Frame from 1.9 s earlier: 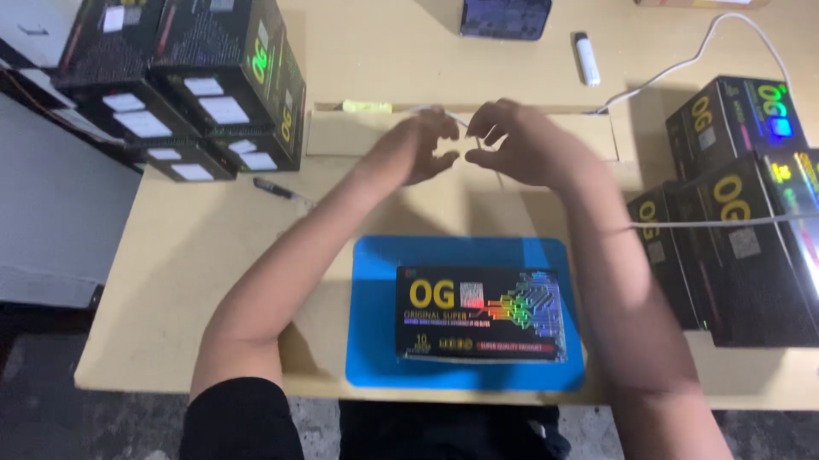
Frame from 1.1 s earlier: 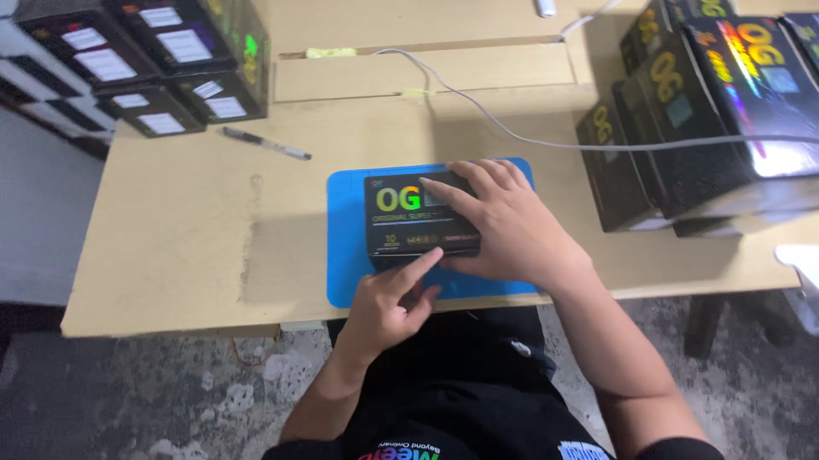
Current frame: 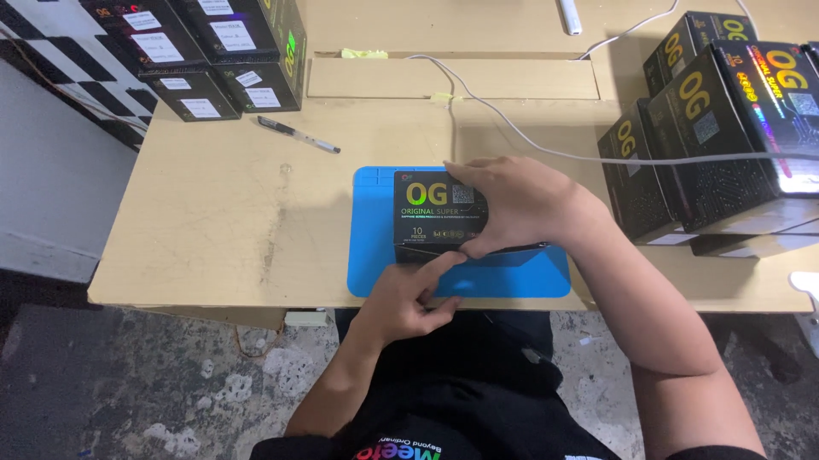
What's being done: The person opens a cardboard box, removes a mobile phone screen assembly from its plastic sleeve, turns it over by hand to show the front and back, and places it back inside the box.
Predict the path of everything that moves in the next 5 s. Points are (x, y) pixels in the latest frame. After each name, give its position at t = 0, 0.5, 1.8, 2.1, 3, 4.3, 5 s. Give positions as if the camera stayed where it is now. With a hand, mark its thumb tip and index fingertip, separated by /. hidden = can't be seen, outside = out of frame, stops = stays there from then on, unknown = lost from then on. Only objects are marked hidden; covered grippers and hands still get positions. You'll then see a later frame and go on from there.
left hand: (457, 303)/(466, 257) (458, 268)/(469, 232) (360, 225)/(385, 191) (383, 232)/(394, 193) (445, 289)/(445, 248) (466, 295)/(478, 254) (456, 307)/(470, 267)
right hand: (466, 250)/(452, 172) (469, 216)/(457, 171) (545, 254)/(565, 205) (497, 289)/(558, 210) (490, 232)/(480, 208) (472, 261)/(472, 185) (460, 261)/(462, 183)

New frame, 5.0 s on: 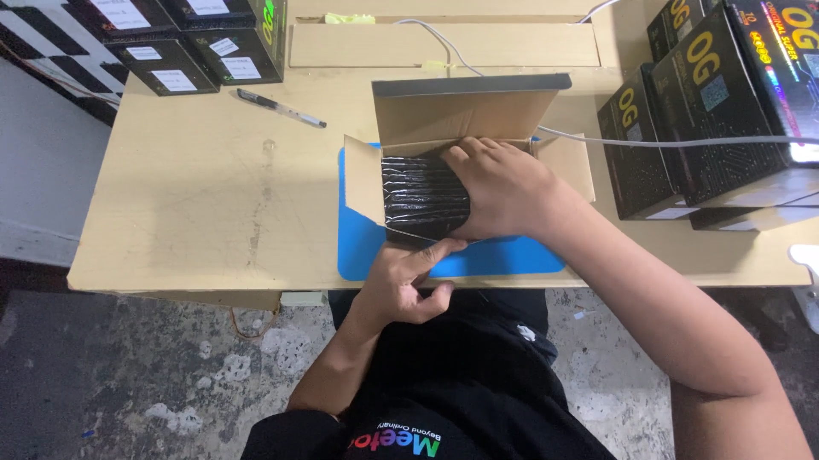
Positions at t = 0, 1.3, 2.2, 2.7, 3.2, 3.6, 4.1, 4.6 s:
black OG cardboard box: (461, 192) (375, 194) (231, 178) (218, 183) (190, 181) (184, 182) (171, 180) (166, 183)
stack of black plastic sleeves: (450, 194) hidden (471, 156) (380, 170) (269, 180) (262, 192) (261, 189) (270, 197)
black plastic OG sleeve: hidden hidden (496, 156) (392, 168) (284, 172) (279, 184) (279, 186) (270, 197)
left hand: (447, 290)/(461, 248) (374, 256)/(308, 180) (179, 240)/(171, 199) (164, 223)/(186, 212) (129, 205)/(172, 186) (137, 206)/(172, 193) (113, 209)/(157, 185) (146, 205)/(160, 181)
right hand: (452, 242)/(453, 159) (382, 235)/(382, 180) (495, 149)/(470, 147) (387, 160)/(378, 170) (265, 155)/(312, 163) (257, 177)/(310, 187) (278, 208)/(329, 171) (284, 237)/(328, 182)

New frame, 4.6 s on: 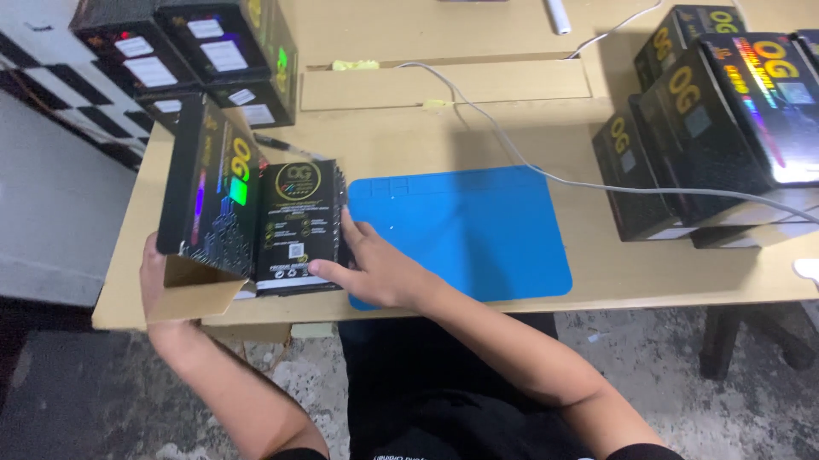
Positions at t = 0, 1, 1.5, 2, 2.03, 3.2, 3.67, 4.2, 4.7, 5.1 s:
black OG cardboard box: (205, 215) (219, 208) stops
stack of black plastic sleeves: (301, 226) (318, 216) (313, 220) stops
black plastic OG sleeve: (298, 225) (320, 213) (341, 216) (376, 204) (386, 203) (472, 238) (474, 251) (461, 252) (467, 262) (443, 239)
left hand: (186, 235)/(198, 213) (132, 255)/(168, 234) (130, 260)/(163, 235) (107, 278)/(120, 263) (109, 287)/(119, 274) (454, 285)/(448, 218) (443, 284)/(439, 212) (434, 282)/(428, 226) (433, 282)/(441, 237) (419, 265)/(415, 218)
right hand: (311, 262)/(351, 210) (329, 249)/(337, 215) (362, 242)/(356, 247) (400, 254)/(386, 242) (409, 255)/(395, 238) (503, 269)/(508, 222) (528, 271)/(545, 269) (522, 253)/(518, 247) (500, 272)/(492, 267) (577, 249)/(559, 253)

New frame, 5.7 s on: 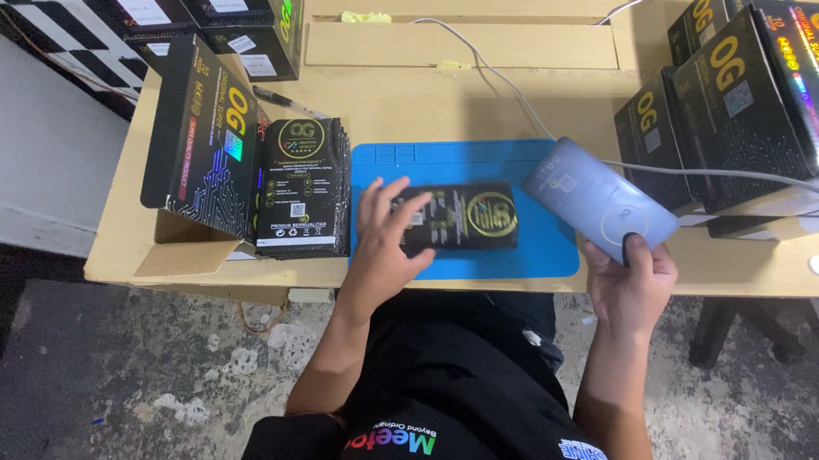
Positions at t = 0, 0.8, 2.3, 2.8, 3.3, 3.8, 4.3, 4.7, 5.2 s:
black plastic OG sleeve: (450, 217) (459, 239) stops
phone screen with printed film: (600, 202) (492, 242) (497, 220) (493, 216) (485, 207) (478, 203) stops
left hand: (430, 248)/(431, 200) (433, 253)/(438, 244) (447, 270)/(445, 228) (446, 264)/(441, 223) (434, 251)/(426, 212) (422, 241)/(417, 211) (417, 236)/(413, 208) stops
right hand: (631, 233)/(626, 215) (543, 247)/(529, 236) (566, 213)/(572, 203) (547, 218)/(553, 209) (533, 238)/(537, 237) (535, 249)/(534, 248) (543, 243)/(536, 247) (553, 239)/(542, 244) (557, 244)/(548, 249)

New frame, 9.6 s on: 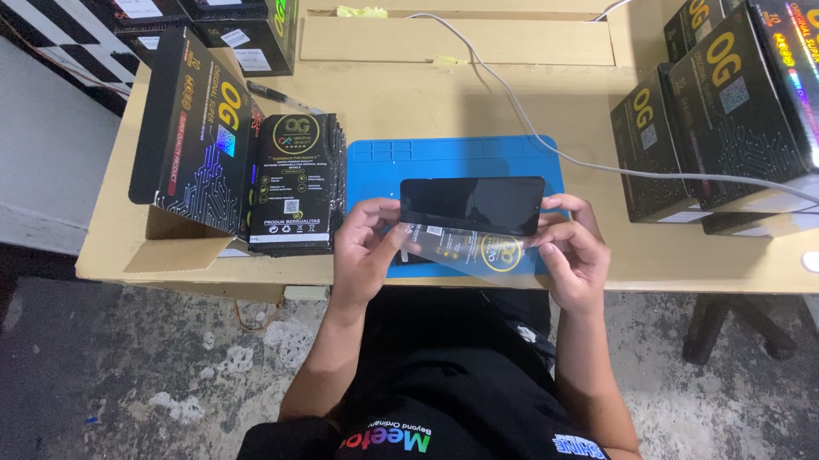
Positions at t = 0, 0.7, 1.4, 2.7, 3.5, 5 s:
phone screen with printed film: (471, 207) (472, 206) (473, 209) (467, 230) (468, 236) (477, 233)
left hand: (404, 227)/(398, 208) (406, 227)/(400, 208) (405, 231)/(399, 210) (399, 230)/(414, 220) (397, 225)/(418, 222) (409, 221)/(424, 213)
right hand: (546, 241)/(536, 246) (547, 239)/(538, 244) (551, 233)/(542, 230) (544, 242)/(539, 242) (549, 240)/(540, 245) (561, 221)/(555, 229)

